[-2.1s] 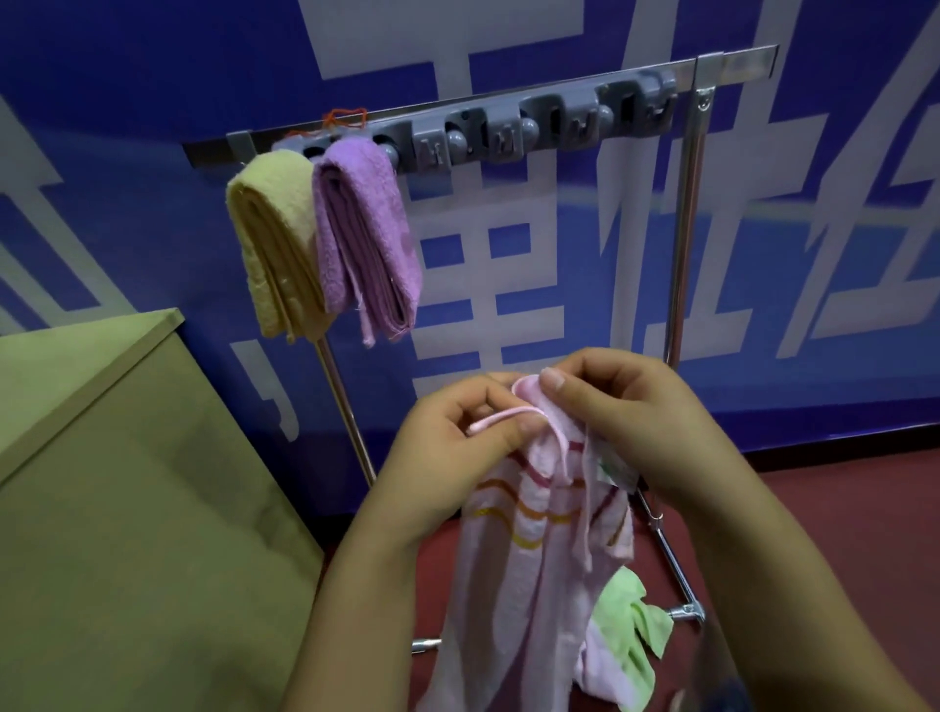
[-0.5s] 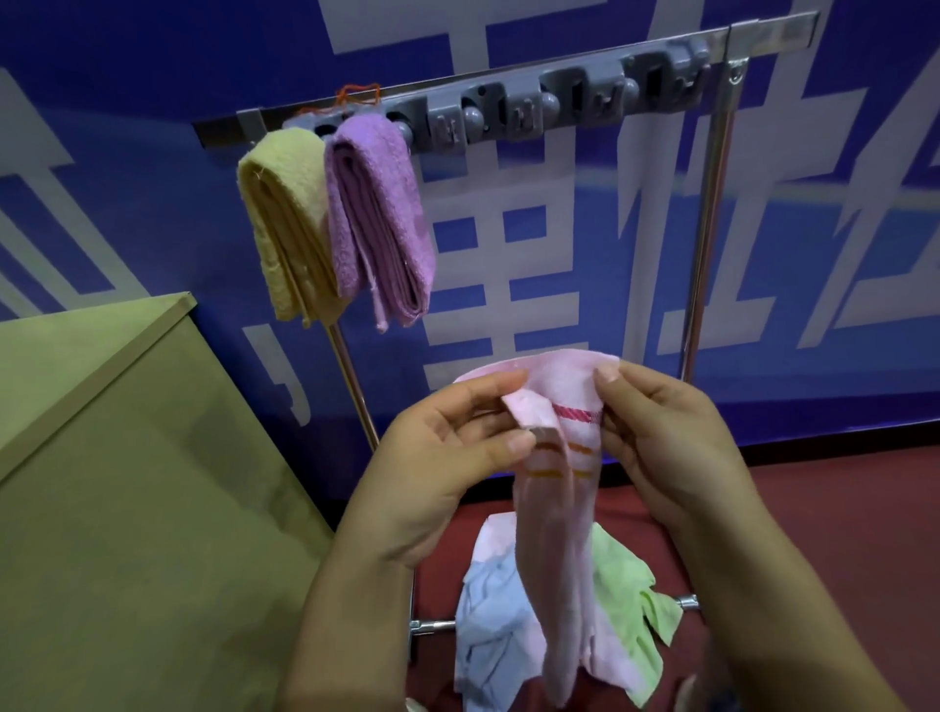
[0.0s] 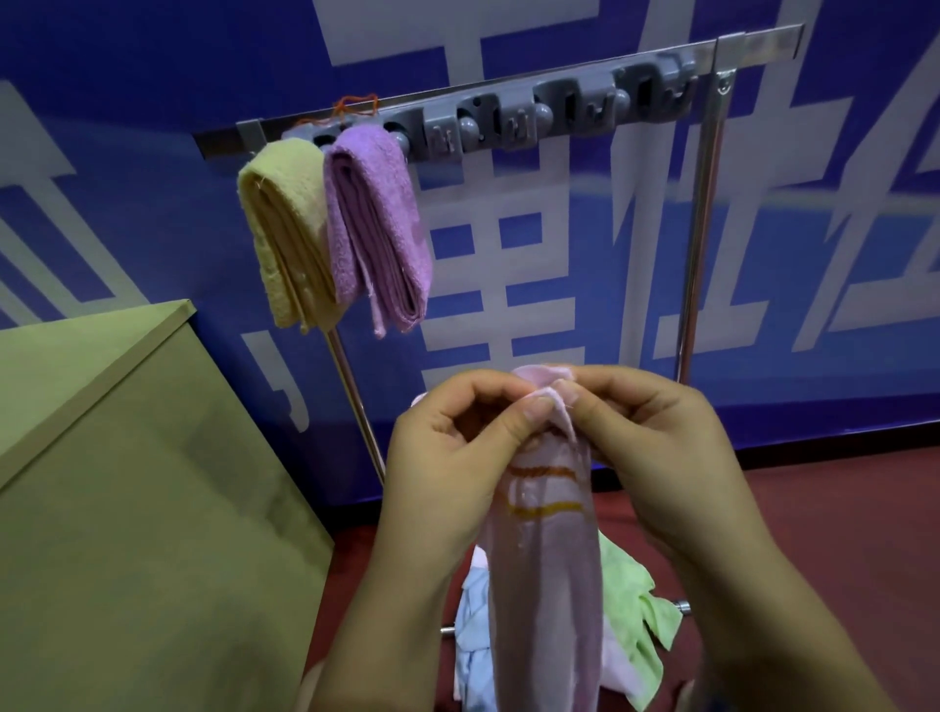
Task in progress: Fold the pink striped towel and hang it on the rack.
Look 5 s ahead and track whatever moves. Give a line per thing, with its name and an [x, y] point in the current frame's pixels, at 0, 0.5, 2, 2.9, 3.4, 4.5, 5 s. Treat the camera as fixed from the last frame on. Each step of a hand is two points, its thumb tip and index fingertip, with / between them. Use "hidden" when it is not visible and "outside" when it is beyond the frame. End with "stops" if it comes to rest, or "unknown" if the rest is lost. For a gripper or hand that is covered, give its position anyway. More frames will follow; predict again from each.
pink striped towel: [545, 558] [541, 569] [515, 507] [512, 530] [545, 564] [518, 539] [513, 578]
left hand: [555, 404]/[550, 394] [539, 399]/[524, 392] [386, 362]/[375, 387] [475, 402]/[478, 425] [486, 404]/[518, 407] [486, 461]/[426, 388] [460, 411]/[466, 380]
right hand: [567, 391]/[537, 372] [535, 423]/[509, 385] [685, 346]/[647, 350] [536, 376]/[527, 378] [500, 404]/[494, 370] [525, 406]/[499, 391] [552, 395]/[519, 381]

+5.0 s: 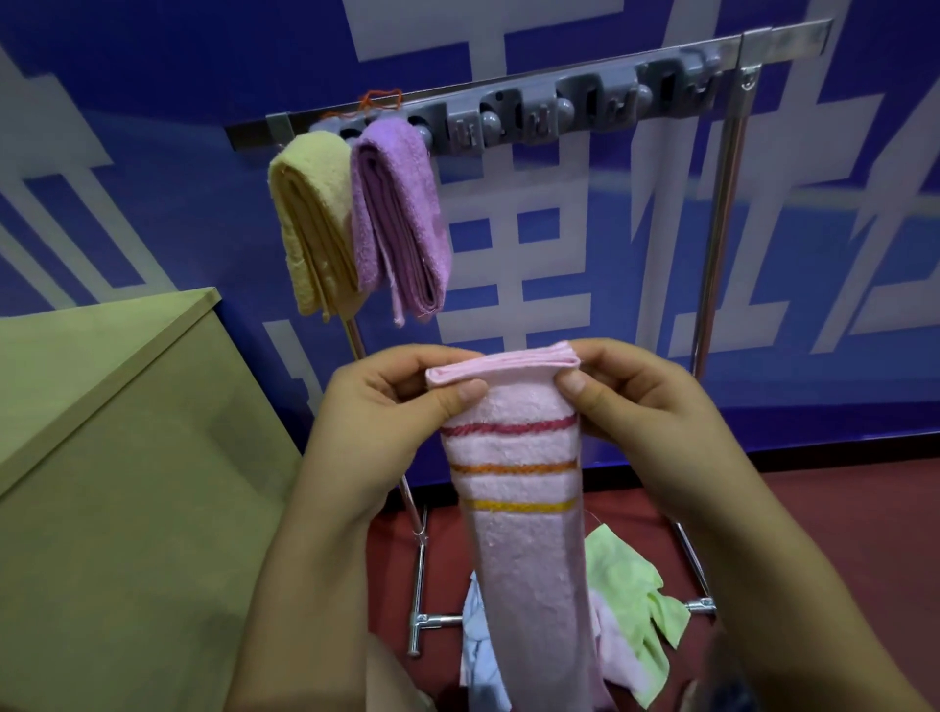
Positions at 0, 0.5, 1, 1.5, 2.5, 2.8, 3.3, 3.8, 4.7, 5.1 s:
pink striped towel: [526, 551] [497, 518] [547, 521] [547, 517] [551, 494] [526, 474] [495, 473] [493, 466] [492, 469] [450, 471]
left hand: [479, 392]/[485, 363] [455, 344]/[464, 339] [549, 369]/[526, 333] [569, 344]/[556, 333] [533, 278]/[539, 270] [507, 247]/[523, 232] [473, 226]/[484, 219] [458, 214]/[461, 210] [429, 210]/[428, 209] [412, 204]/[411, 205]
right hand: [568, 379]/[536, 365] [547, 363]/[524, 341] [533, 352]/[512, 332] [568, 359]/[555, 355] [543, 451]/[552, 427] [541, 436]/[535, 438] [538, 462]/[522, 448] [536, 482]/[517, 473] [539, 479]/[566, 488] [521, 531]/[476, 545]

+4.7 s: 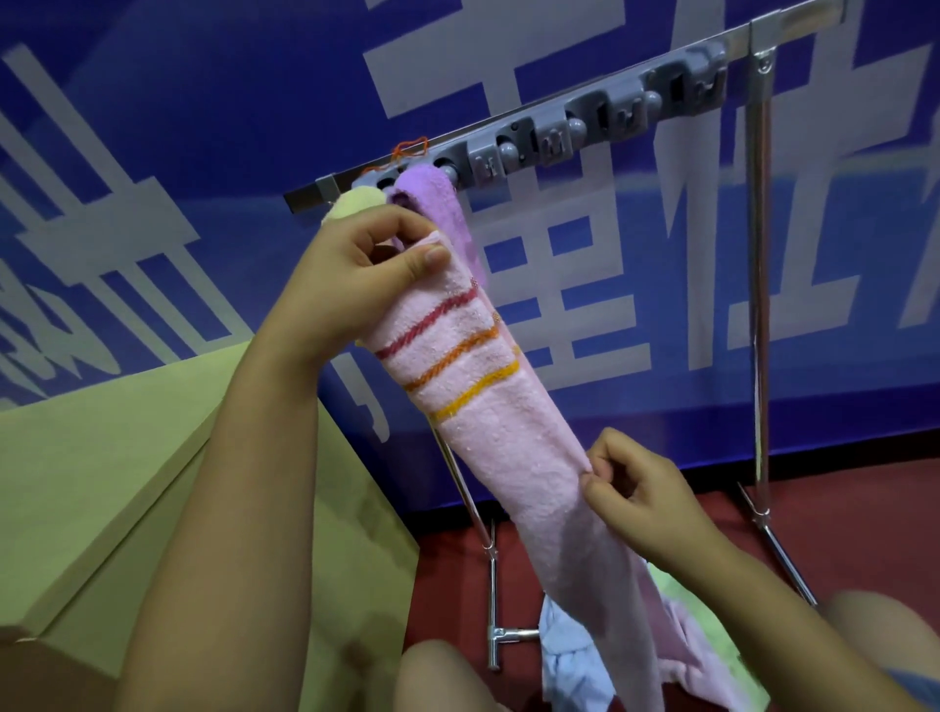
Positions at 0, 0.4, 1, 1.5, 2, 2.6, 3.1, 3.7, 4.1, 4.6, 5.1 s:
pink striped towel: [532, 470] [493, 473] [539, 531] [620, 509] [602, 509] [564, 533] [538, 495] [522, 515] [524, 452] [521, 478] [518, 461]
left hand: [450, 247]/[449, 246] [438, 241]/[438, 242] [460, 344]/[459, 349] [489, 449]/[489, 462] [508, 395]/[526, 414] [506, 393]/[503, 381] [507, 438]/[470, 362] [462, 356]/[461, 327] [485, 380]/[439, 307] [481, 355]/[437, 298] [468, 353]/[418, 326]
right hand: [584, 479]/[609, 486] [566, 527]/[522, 540] [572, 542]/[555, 531] [646, 452]/[650, 440] [627, 417]/[630, 405] [581, 448]/[560, 442] [578, 393]/[556, 344] [533, 394]/[522, 332] [523, 414]/[524, 290] [525, 372]/[527, 279] [531, 361]/[518, 289]

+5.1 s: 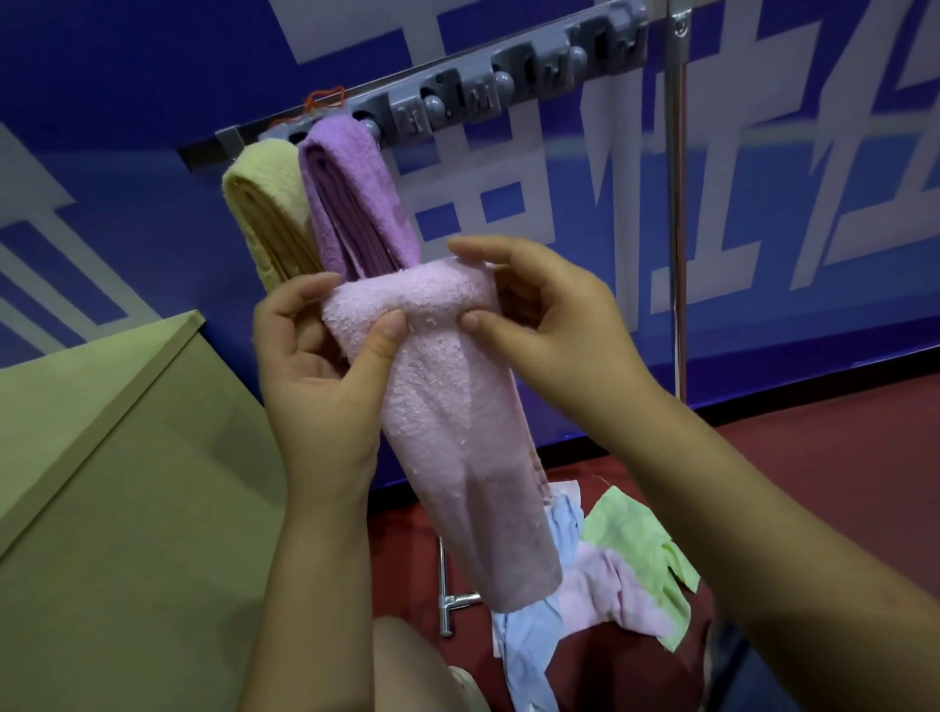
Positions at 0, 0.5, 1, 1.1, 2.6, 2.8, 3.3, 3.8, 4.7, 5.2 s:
pink striped towel: [455, 426] [446, 449] [412, 465] [428, 469] [452, 185] [424, 130] [374, 91] [398, 135] [415, 132] [418, 151]
left hand: [397, 315]/[337, 286] [411, 304]/[364, 272] [369, 288]/[356, 253] [355, 284]/[337, 269] [465, 230]/[471, 206] [429, 156]/[422, 124] [367, 93]/[348, 87] [387, 111]/[361, 107] [395, 119]/[419, 89] [387, 129]/[427, 99]
right hand: [464, 321]/[447, 244] [444, 315]/[451, 227] [398, 331]/[357, 296] [407, 335]/[371, 331] outside outside outside outside [518, 5]/outside [540, 112]/[537, 91]

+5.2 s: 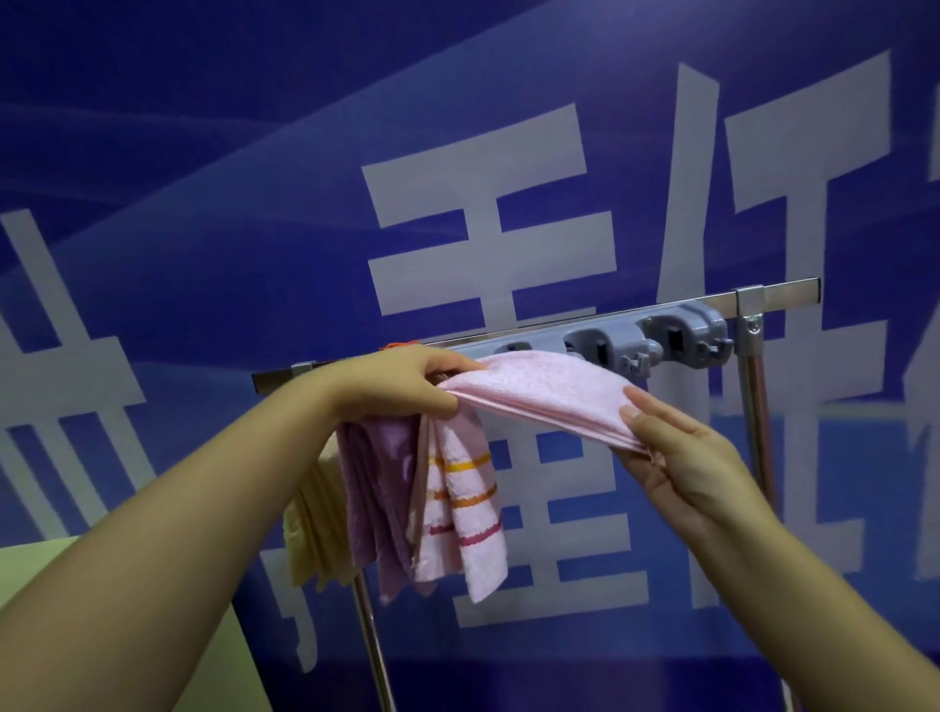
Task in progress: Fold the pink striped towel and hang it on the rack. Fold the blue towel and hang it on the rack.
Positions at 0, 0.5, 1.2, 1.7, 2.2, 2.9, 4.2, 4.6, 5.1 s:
pink striped towel: [485, 433] [483, 454] [485, 470] [489, 447] [483, 455] hidden hidden [484, 449] [484, 449]
left hand: [456, 412]/[500, 383] [455, 418]/[502, 387] [467, 419]/[493, 360] [471, 433]/[461, 381] [476, 539]/[484, 509] outside outside outside outside
right hand: [622, 413]/[617, 388] [577, 511]/[575, 487] [524, 547]/[509, 520] [508, 435]/[483, 436] [513, 519]/[490, 507] outside outside outside outside

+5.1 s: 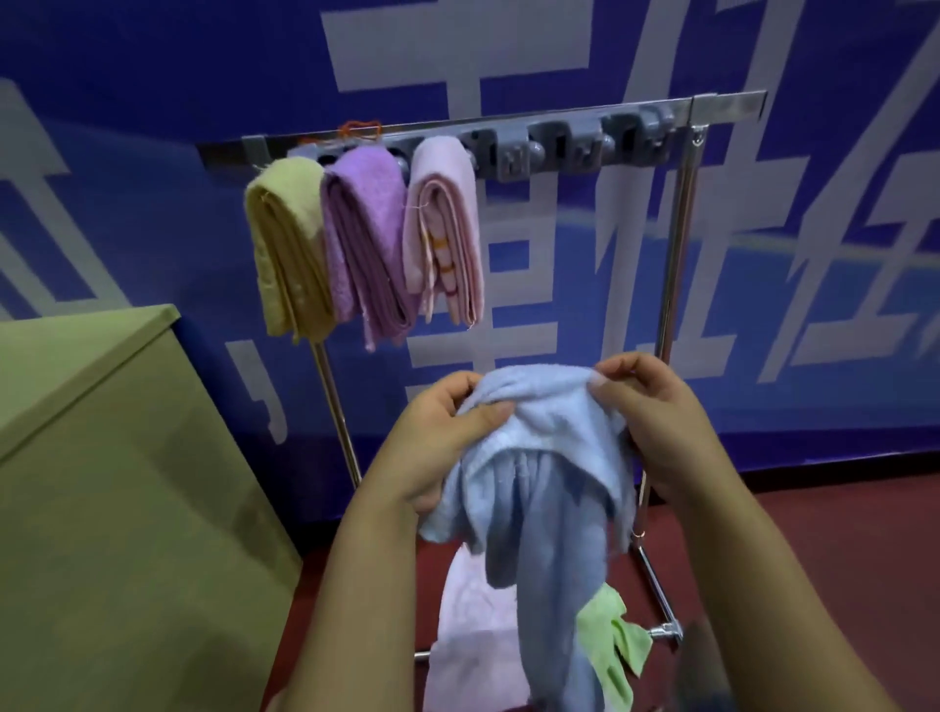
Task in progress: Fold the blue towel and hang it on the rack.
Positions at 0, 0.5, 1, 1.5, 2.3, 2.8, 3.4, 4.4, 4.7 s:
light blue towel: [543, 499] [512, 506] [513, 509] [523, 478] [507, 447] [487, 460] [535, 533] [517, 531] [510, 519]
left hand: [514, 407]/[510, 400] [531, 363]/[525, 385] [534, 401]/[512, 380] [416, 339]/[410, 349] [375, 237]/[388, 242] [349, 265]/[358, 264] [440, 366]/[424, 381] [510, 402]/[536, 378] [520, 389]/[514, 365]
right hand: [588, 387]/[595, 381] [524, 396]/[526, 394] [487, 340]/[496, 353] [544, 297]/[546, 312] [604, 352]/[606, 359] [646, 331]/[633, 357] [569, 365]/[554, 364] [526, 380]/[511, 358] [525, 375]/[503, 376]

